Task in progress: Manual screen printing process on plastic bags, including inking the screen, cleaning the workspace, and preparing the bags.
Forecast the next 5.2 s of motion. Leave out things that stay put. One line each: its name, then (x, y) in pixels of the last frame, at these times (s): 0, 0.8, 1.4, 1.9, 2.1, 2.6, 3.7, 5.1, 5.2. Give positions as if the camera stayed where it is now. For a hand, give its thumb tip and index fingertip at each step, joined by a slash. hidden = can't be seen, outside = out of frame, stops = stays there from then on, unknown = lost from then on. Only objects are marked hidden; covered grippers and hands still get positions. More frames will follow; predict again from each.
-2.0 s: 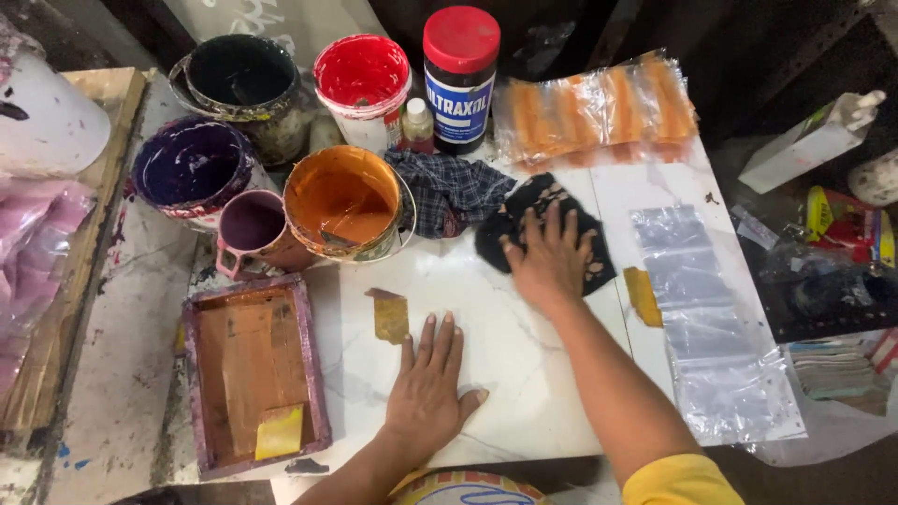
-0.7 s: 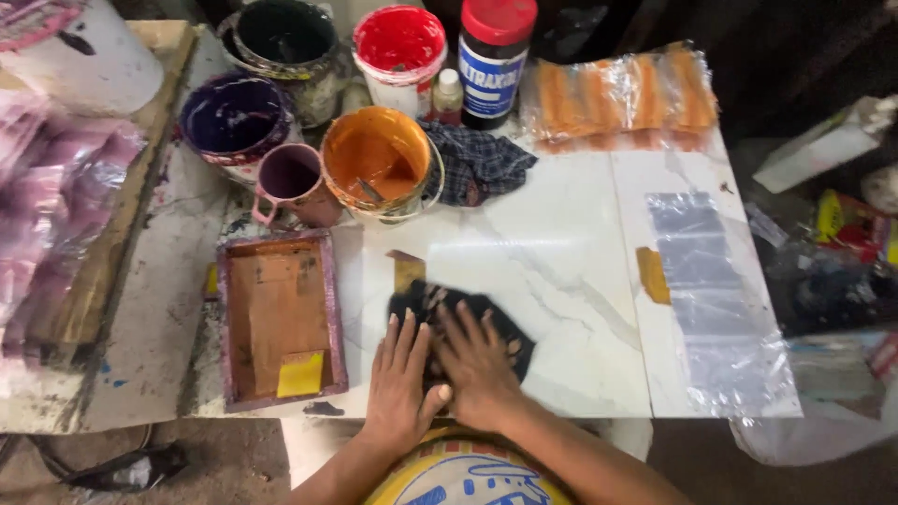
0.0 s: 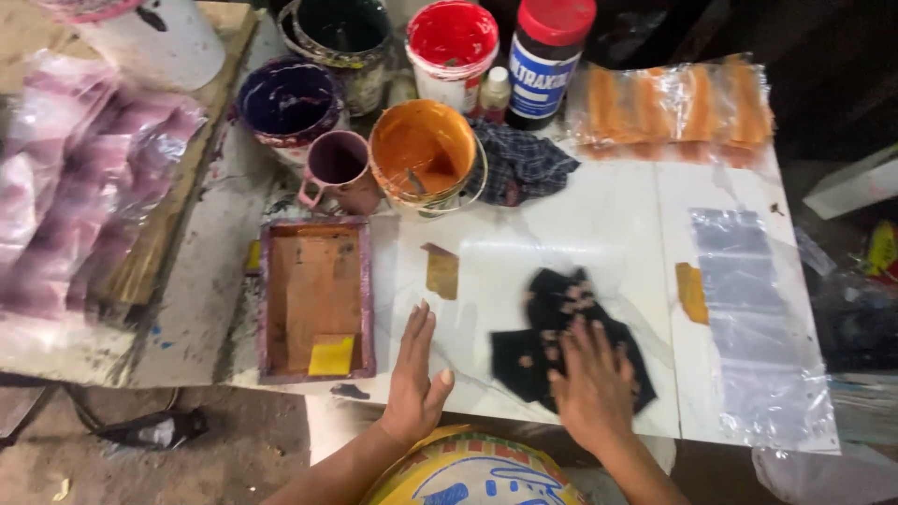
black floral cloth: (568, 344) (525, 342) (544, 345) (573, 275) (583, 262) (593, 345) (551, 343) (515, 157) (515, 157)
left hand: (448, 371)/(433, 316) (406, 406)/(404, 335) (462, 379)/(452, 325) (472, 368)/(455, 321) (482, 369)/(463, 322) (497, 381)/(486, 323) (497, 384)/(479, 318) (481, 375)/(465, 322) (480, 375)/(464, 322)
right hand: (553, 374)/(565, 336) (519, 373)/(507, 331) (546, 371)/(534, 352) (580, 268)/(585, 272) (569, 269)/(582, 255) (569, 376)/(588, 337) (575, 337)/(580, 349) (661, 391)/(670, 369) (731, 387)/(757, 371)

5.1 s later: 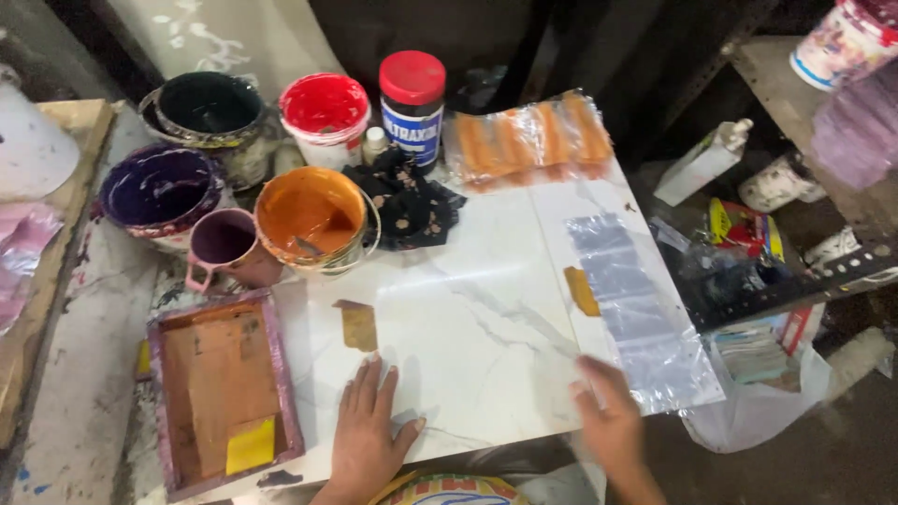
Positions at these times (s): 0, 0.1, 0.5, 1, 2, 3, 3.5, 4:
clear plastic bag: hidden hidden (625, 310) (652, 323) (449, 374) (467, 363) (489, 373) (465, 359)
left hand: (419, 419)/(393, 371) (419, 419)/(393, 370) (420, 418)/(392, 369) (421, 419)/(394, 374) (377, 350)/(391, 353) (368, 373)/(366, 352) (427, 403)/(427, 365) (418, 371)/(407, 346)
right hand: (579, 387)/(581, 364) (632, 367)/(647, 347) (673, 332)/(688, 329) (703, 328)/(698, 320) (527, 418)/(516, 402) (564, 361)/(574, 325) (467, 369)/(447, 357) (539, 327)/(515, 317)

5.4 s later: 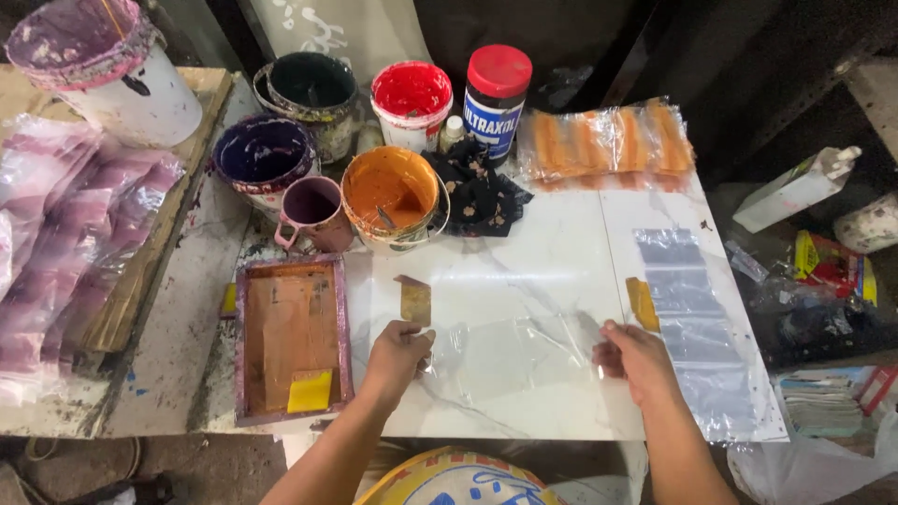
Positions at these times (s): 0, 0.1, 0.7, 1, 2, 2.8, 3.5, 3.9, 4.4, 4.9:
clear plastic bag: (512, 358) (513, 358) (512, 351) (515, 347) (511, 348) (508, 347) (513, 343) (513, 339) (519, 327) (517, 330)
left hand: (429, 338)/(419, 332) (429, 342)/(421, 341) (415, 329)/(416, 330) (417, 322)/(418, 322) (427, 315)/(427, 320) (407, 317)/(410, 321) (419, 332)/(421, 339) (413, 323)/(414, 333) (427, 337)/(423, 344) (428, 332)/(419, 334)

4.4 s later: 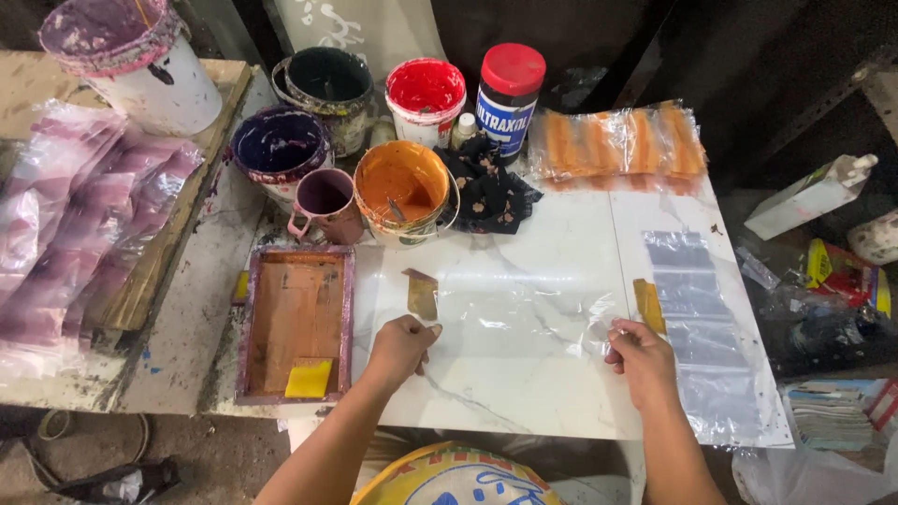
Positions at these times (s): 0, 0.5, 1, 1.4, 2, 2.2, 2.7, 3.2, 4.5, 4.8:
left hand: (430, 329)/(427, 337) (432, 325)/(423, 326) (421, 323)/(418, 321) (433, 330)/(427, 341) (417, 330)/(423, 336) (421, 336)/(431, 343) (423, 323)/(429, 333) (418, 324)/(424, 335) (423, 333)/(424, 332) (429, 325)/(424, 323)
right hand: (611, 333)/(613, 327) (613, 330)/(607, 340) (616, 330)/(607, 338) (616, 334)/(608, 344) (625, 339)/(617, 345) (610, 344)/(603, 349) (540, 358)/(527, 318) (599, 331)/(604, 316) (615, 339)/(619, 343) (608, 319)/(610, 335)

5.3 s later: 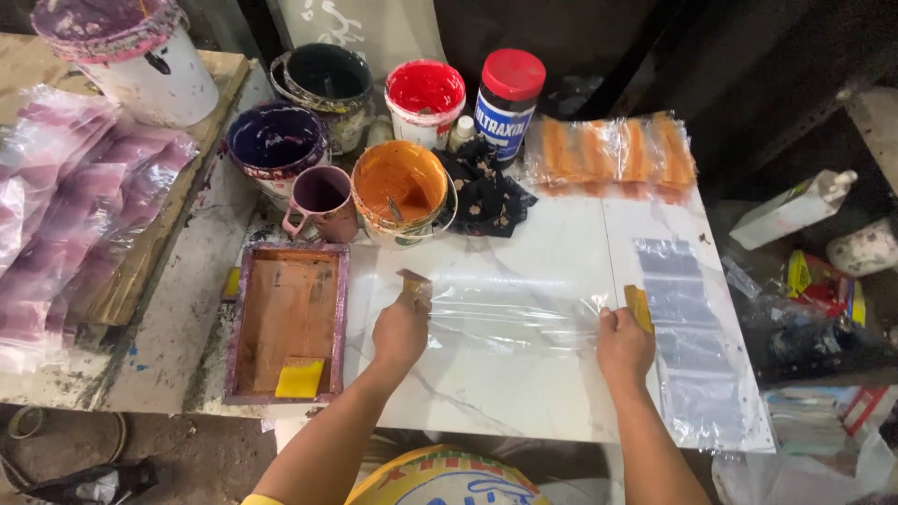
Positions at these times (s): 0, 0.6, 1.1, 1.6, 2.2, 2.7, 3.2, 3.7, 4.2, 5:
clear plastic bag: (512, 321) (513, 321) (516, 318) (504, 332) (503, 332) (496, 333) stops
left hand: (420, 306)/(415, 301) (418, 304)/(415, 305) (414, 328)/(418, 341) (401, 340)/(407, 348) (405, 320)/(400, 322) (393, 308)/(397, 320) (397, 315)/(392, 320) (392, 315)/(384, 314) (417, 320)/(393, 284) (544, 374)/(525, 316)
right hand: (607, 313)/(606, 330) (615, 310)/(599, 327) (605, 349)/(617, 335) (602, 356)/(608, 342) (596, 358)/(601, 342) (590, 359)/(592, 344) (587, 363)/(594, 344) (591, 363)/(597, 348) (617, 356)/(624, 344) (606, 347)/(607, 310)

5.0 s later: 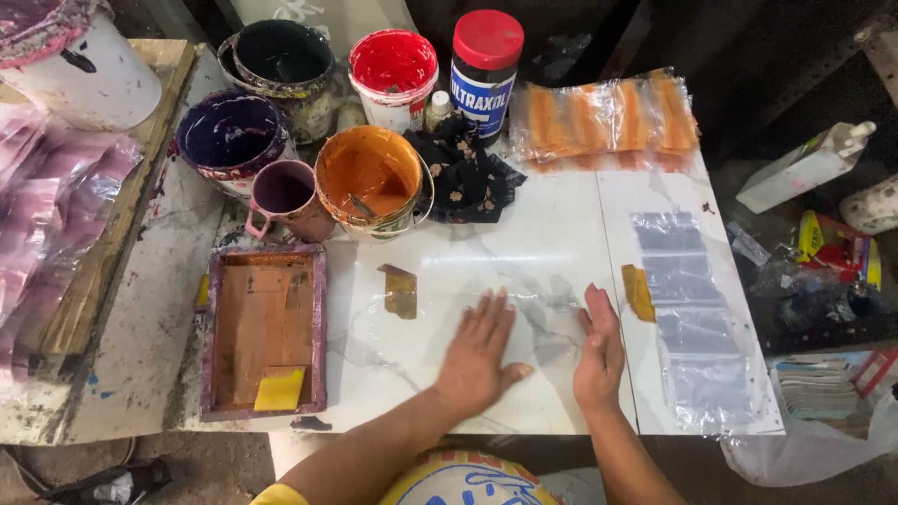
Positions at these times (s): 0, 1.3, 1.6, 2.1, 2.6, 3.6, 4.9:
left hand: (535, 368)/(513, 306) (404, 318)/(391, 277) (517, 353)/(490, 291) (551, 312)/(536, 262) (448, 294)/(433, 243) (465, 328)/(436, 284) (479, 369)/(457, 311)
right hand: (600, 338)/(602, 294) (592, 340)/(600, 286) (600, 342)/(604, 285) (592, 346)/(607, 287) (587, 342)/(603, 287) (513, 329)/(543, 295) (537, 334)/(568, 290)

